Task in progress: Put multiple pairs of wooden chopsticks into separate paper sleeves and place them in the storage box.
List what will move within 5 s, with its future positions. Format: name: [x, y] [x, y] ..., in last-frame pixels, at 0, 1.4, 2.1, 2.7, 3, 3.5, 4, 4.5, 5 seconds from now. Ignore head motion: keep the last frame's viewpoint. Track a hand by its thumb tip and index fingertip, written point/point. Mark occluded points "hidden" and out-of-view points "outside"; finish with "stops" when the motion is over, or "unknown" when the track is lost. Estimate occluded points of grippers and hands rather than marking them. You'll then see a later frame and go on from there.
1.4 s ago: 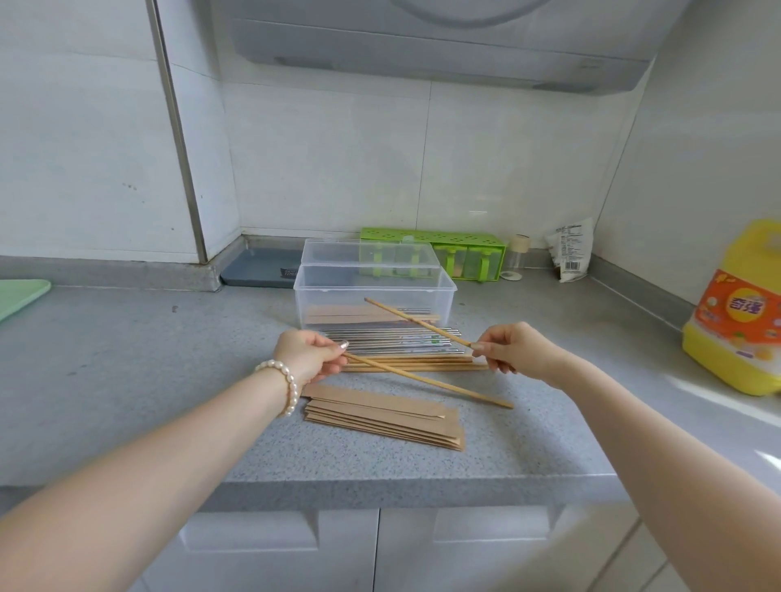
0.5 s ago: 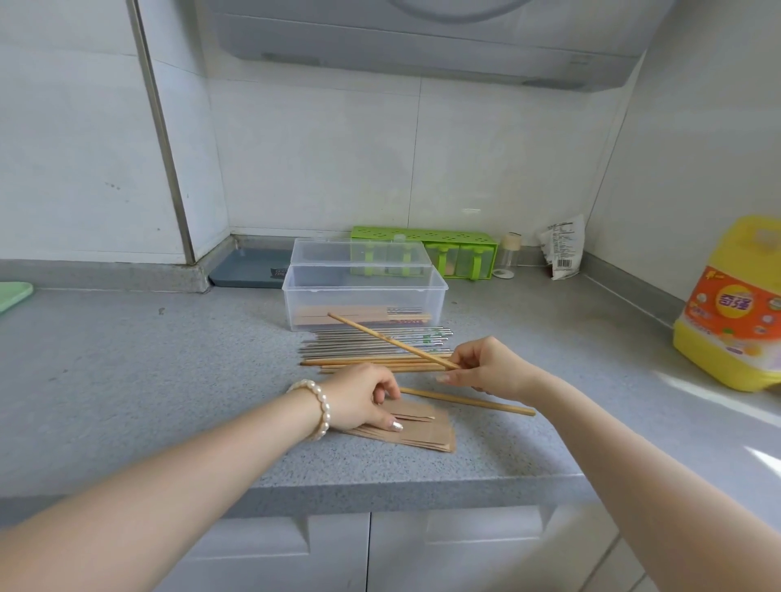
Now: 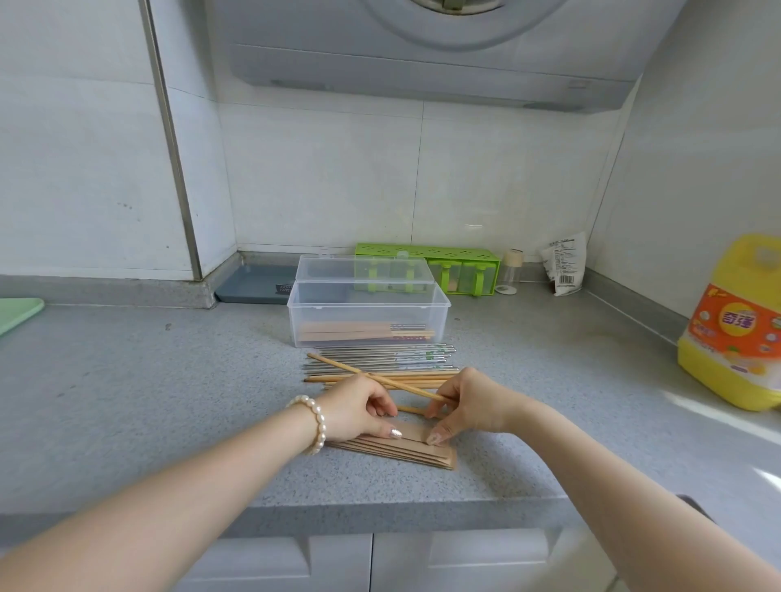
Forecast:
wooden chopstick: [382, 380] [408, 300] [414, 305] [408, 304] [408, 309] [413, 312] [414, 315] [443, 351] [438, 356]
brown paper sleeve: [397, 428] [382, 357] [384, 363] [380, 365] [379, 365] [383, 372] [356, 353] [344, 345] [351, 356]
left hand: [403, 433]/[399, 411] [409, 367]/[404, 339] [411, 378]/[413, 354] [407, 381]/[408, 354] [404, 377]/[409, 358] [407, 380]/[408, 356] [374, 366]/[374, 339] [359, 356]/[362, 331] [372, 372]/[373, 345]
right hand: [423, 440]/[425, 421] [406, 352]/[431, 368] [409, 372]/[416, 374] [402, 369]/[424, 373] [399, 369]/[423, 374] [400, 370]/[430, 373] [443, 319]/[442, 366] [477, 338]/[503, 372] [463, 342]/[496, 368]

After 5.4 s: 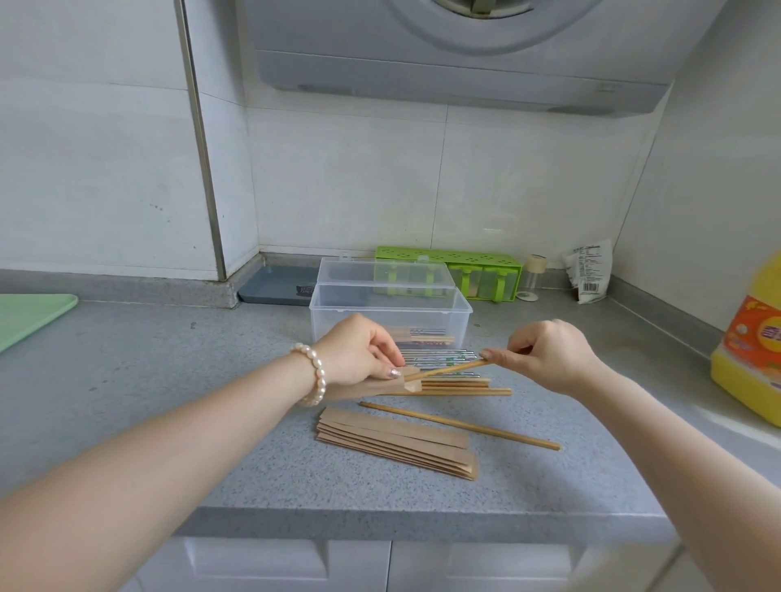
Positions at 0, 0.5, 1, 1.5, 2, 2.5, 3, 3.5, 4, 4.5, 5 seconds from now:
wooden chopstick: [451, 369] [425, 373] [438, 373] [419, 369] [412, 368] [401, 386] [404, 386] [416, 392] [418, 394] [416, 397] [424, 382]
wooden chopstick: [459, 425] [459, 425] [459, 425] [459, 425] [461, 355] [449, 379] [445, 380] [420, 391] [419, 390] [418, 393] [426, 376]
brown paper sleeve: [360, 387] [371, 386] [370, 387] [355, 389] [339, 399] [330, 397] [336, 400] [345, 409] [346, 412] [346, 413] [339, 403]
left hand: [394, 373]/[404, 367] [411, 368]/[421, 361] [407, 368]/[414, 362] [391, 367]/[398, 365] [387, 390]/[393, 375] [378, 399]/[382, 377] [385, 403]/[388, 384] [394, 409]/[401, 390] [393, 413]/[403, 391] [395, 414]/[403, 392] [392, 402]/[398, 384]
right hand: [484, 348]/[531, 370] [436, 348]/[439, 359] [459, 318]/[461, 351] [485, 427]/[488, 420] [507, 375]/[507, 379] [521, 371]/[516, 374] [513, 365]/[506, 369] [463, 377]/[463, 378] [440, 382]/[439, 382] [420, 385]/[419, 385] [467, 330]/[467, 342]

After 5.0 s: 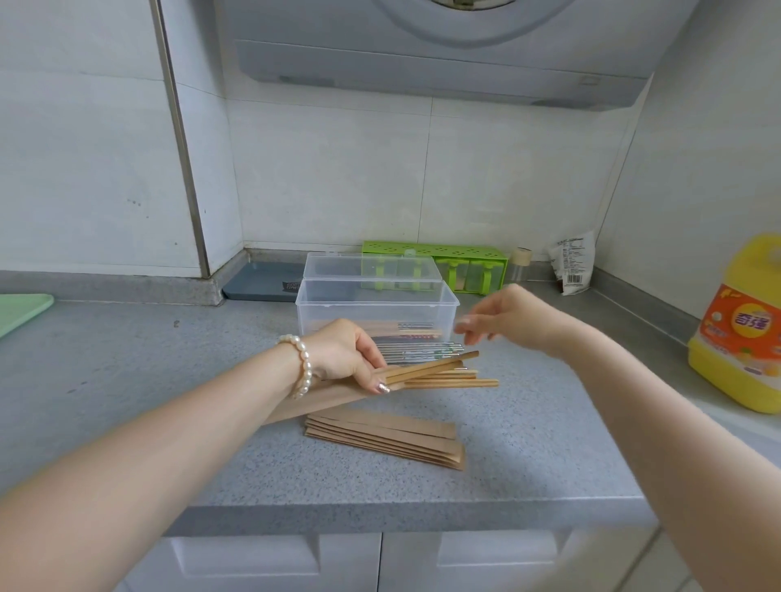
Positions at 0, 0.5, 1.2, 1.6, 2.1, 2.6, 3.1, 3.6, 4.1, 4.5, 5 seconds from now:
wooden chopstick: [411, 375] [418, 379] [414, 382] [420, 377] [422, 378] [417, 386] [409, 363] [456, 270] [419, 295] [419, 285] [402, 292]
wooden chopstick: [411, 367] [417, 373] [414, 376] [420, 371] [422, 371] [417, 378] [409, 357] [456, 266] [419, 292] [419, 282] [402, 289]
brown paper sleeve: [327, 398] [336, 398] [332, 401] [334, 400] [337, 398] [327, 414] [325, 391] [394, 262] [366, 305] [369, 295] [358, 301]
left hand: [380, 395]/[386, 378] [388, 396]/[395, 379] [383, 402]/[391, 384] [393, 392]/[398, 381] [397, 389]/[402, 375] [390, 394]/[398, 383] [387, 372]/[394, 363] [315, 234]/[312, 246] [341, 286]/[334, 282] [344, 292]/[332, 287] [345, 296]/[333, 294]
right hand: [454, 322]/[454, 334] [472, 357]/[473, 357] [458, 360]/[460, 360] [464, 354]/[469, 374] [467, 361]/[464, 369] [455, 367]/[452, 375] [448, 339]/[445, 343] [495, 266]/[496, 268] [451, 273]/[454, 283] [451, 267]/[455, 275] [442, 270]/[451, 281]

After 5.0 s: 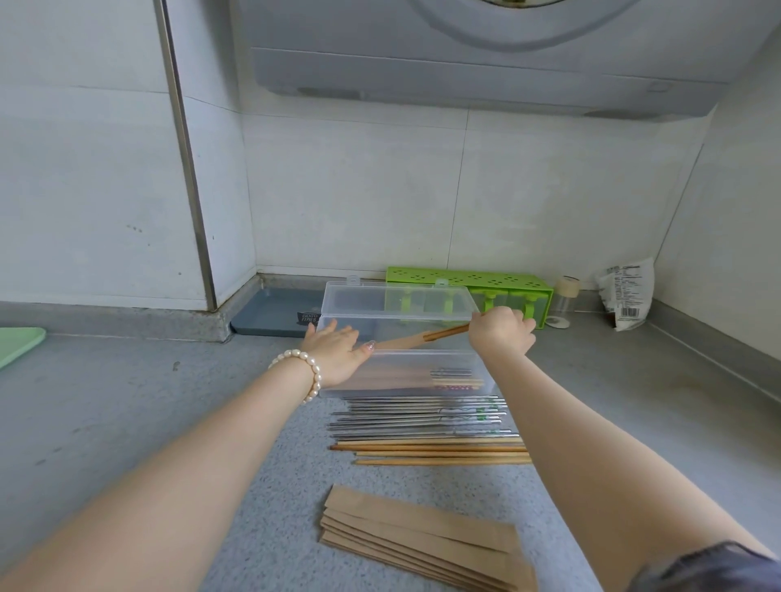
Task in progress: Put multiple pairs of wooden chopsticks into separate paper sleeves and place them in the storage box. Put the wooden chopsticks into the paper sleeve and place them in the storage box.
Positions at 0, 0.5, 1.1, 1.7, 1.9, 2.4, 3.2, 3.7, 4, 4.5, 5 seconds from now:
brown paper sleeve: [422, 516] [422, 516] [422, 516] [430, 514] [435, 516] [425, 467] [385, 432] [357, 409] [353, 408] [370, 424] [374, 431]
left hand: [370, 342]/[355, 335] [371, 340]/[355, 327] [358, 327]/[357, 325] [421, 548]/[424, 495] [421, 551]/[425, 501] [417, 495]/[415, 454] [406, 462]/[397, 425] [379, 435]/[366, 403] [373, 436]/[361, 403] [389, 454]/[379, 419] [394, 460]/[385, 425]
right hand: [482, 308]/[492, 320] [521, 309]/[516, 308] [482, 322]/[476, 320] [489, 538]/[488, 517] [499, 550]/[491, 524] [484, 467]/[474, 450] [493, 453]/[497, 450] [474, 470]/[483, 462] [489, 428]/[489, 430] [516, 453]/[522, 449] [514, 447]/[514, 443]

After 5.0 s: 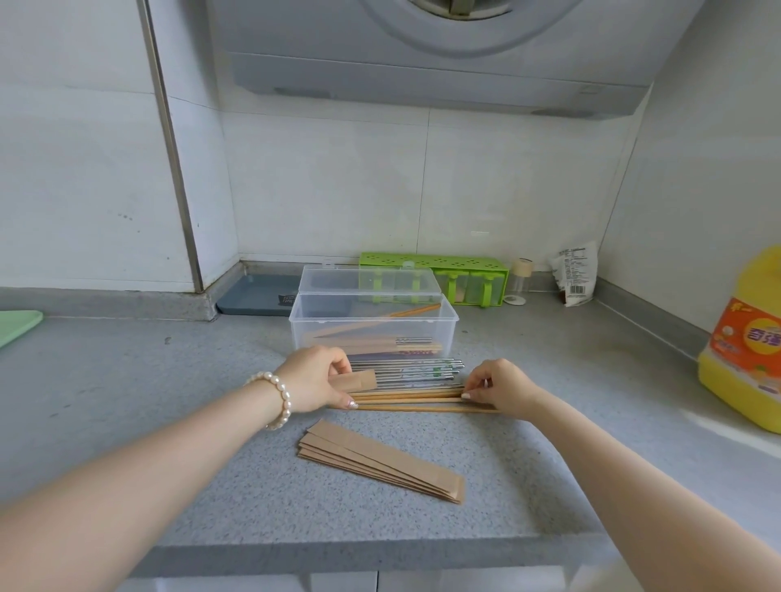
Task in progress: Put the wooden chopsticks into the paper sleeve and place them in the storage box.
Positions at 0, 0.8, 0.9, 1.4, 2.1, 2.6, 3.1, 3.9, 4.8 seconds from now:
brown paper sleeve: [343, 383] [332, 376] [332, 377] [343, 377] [353, 394] [349, 397] [324, 407] [311, 419] [314, 413]
light wooden chopstick: [409, 398] [436, 356] [441, 366] [428, 377] [413, 377] [405, 382] [388, 386] stops
light wooden chopstick: hidden [409, 393] [409, 393] [409, 393] [409, 393] [409, 393] [410, 395] [445, 355] [453, 353]
left hand: [358, 403]/[351, 376] [347, 393]/[339, 367] [347, 393]/[340, 369] [356, 396]/[351, 373] [380, 369]/[385, 379] [371, 373]/[371, 383] [361, 399]/[361, 395] [360, 405]/[361, 399] [365, 391]/[361, 397]
right hand: [463, 396]/[463, 393] [511, 363]/[508, 366] [517, 367]/[511, 368] [500, 371]/[493, 374] [434, 372]/[434, 374] [466, 374]/[468, 372] [479, 398]/[475, 394] [530, 332]/[534, 323] [539, 312]/[548, 307]

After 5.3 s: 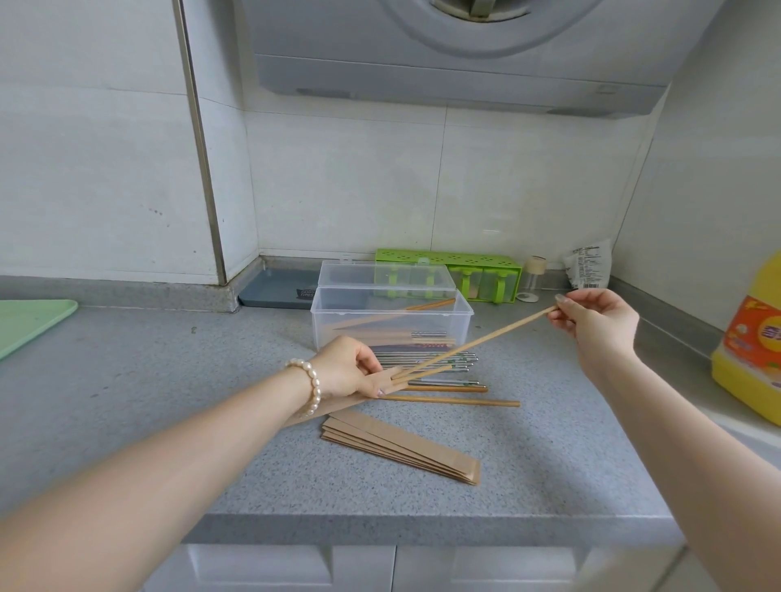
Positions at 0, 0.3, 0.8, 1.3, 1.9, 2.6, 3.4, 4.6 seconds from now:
brown paper sleeve: [340, 402] [348, 400] [347, 404] [344, 388] [393, 310] [374, 317] [367, 318] [367, 318]
light wooden chopstick: [415, 376] [423, 374] [423, 373] [415, 364] [446, 300] [418, 308] stops
light wooden chopstick: [476, 342] [471, 346] [423, 368] [415, 359] [445, 295] [418, 304] stops
brown paper sleeve: [404, 439] [404, 439] [404, 439] [404, 439] [404, 439] [404, 439] [422, 443] [383, 363]
left hand: [385, 397]/[385, 381] [394, 393]/[394, 381] [400, 393]/[399, 380] [392, 380]/[394, 368] [362, 309]/[348, 286] [365, 315]/[350, 290] [434, 464]/[433, 428] [397, 374]/[401, 352]
right hand: [560, 299]/[570, 296] [545, 305]/[557, 304] [461, 354]/[464, 346] [451, 348]/[452, 346] [479, 284]/[482, 283] [453, 297]/[451, 303] [429, 453]/[438, 442] [446, 392]/[451, 382]

